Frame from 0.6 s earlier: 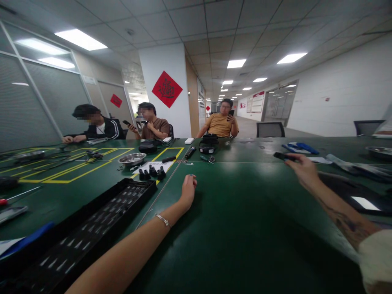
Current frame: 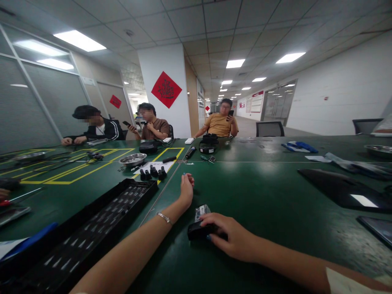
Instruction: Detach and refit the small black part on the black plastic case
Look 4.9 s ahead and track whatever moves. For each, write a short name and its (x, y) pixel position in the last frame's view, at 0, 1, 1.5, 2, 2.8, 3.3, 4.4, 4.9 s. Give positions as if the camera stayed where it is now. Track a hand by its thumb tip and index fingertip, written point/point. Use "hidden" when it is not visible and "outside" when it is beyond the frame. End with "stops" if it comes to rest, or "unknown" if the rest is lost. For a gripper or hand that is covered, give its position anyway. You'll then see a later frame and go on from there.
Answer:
glossy black plastic case: (349, 190) (349, 190) (332, 181) (330, 180) (291, 165) (232, 194) (238, 216) (238, 216)
left hand: (186, 173)/(190, 176) (194, 183)/(194, 178) (194, 183)/(195, 179) (193, 183)/(191, 177) (193, 182)/(192, 177) (192, 178)/(192, 176) (194, 183)/(193, 177) (195, 182)/(193, 177)
right hand: (213, 242)/(201, 231) (315, 182)/(347, 180) (313, 183)/(336, 177) (314, 182)/(344, 175) (276, 165)/(292, 158) (223, 210)/(227, 183) (326, 182)/(344, 186) unknown

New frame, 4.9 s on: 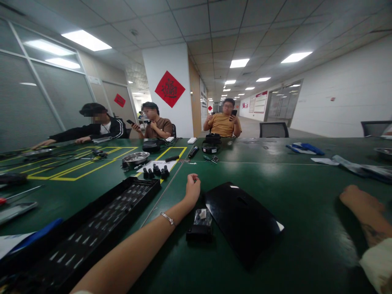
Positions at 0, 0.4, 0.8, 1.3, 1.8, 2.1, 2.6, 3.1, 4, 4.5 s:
small black plastic part: (201, 226) (201, 226) (201, 226) (201, 226) (201, 226) (200, 224) (199, 225) (235, 181) (236, 185) (238, 188)
small metal screw: hidden hidden (240, 196) hidden hidden hidden hidden (220, 240) stops

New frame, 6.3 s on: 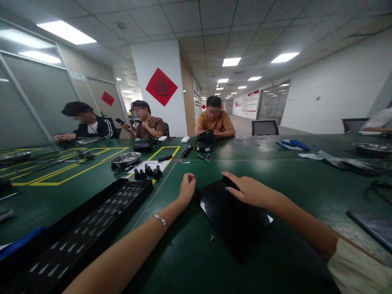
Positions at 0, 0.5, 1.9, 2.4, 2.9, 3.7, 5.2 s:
small black plastic part: (230, 183) (235, 182) (248, 174) (251, 184) (246, 198) hidden (238, 194)
glossy black plastic case: (235, 214) (235, 214) (238, 184) (235, 183) (228, 194) (227, 192) (223, 194)
small metal screw: (212, 238) (212, 238) hidden hidden (210, 184) hidden hidden
left hand: (194, 181)/(194, 177) (194, 181)/(194, 177) (219, 244)/(210, 226) (226, 221)/(217, 223) (210, 186)/(210, 192) (214, 189)/(213, 192) (214, 190)/(211, 198)
right hand: (228, 189)/(222, 174) (233, 185)/(227, 173) (247, 169)/(242, 170) (246, 175)/(243, 178) (239, 187)/(229, 187) (237, 188)/(231, 186) (234, 188)/(231, 185)

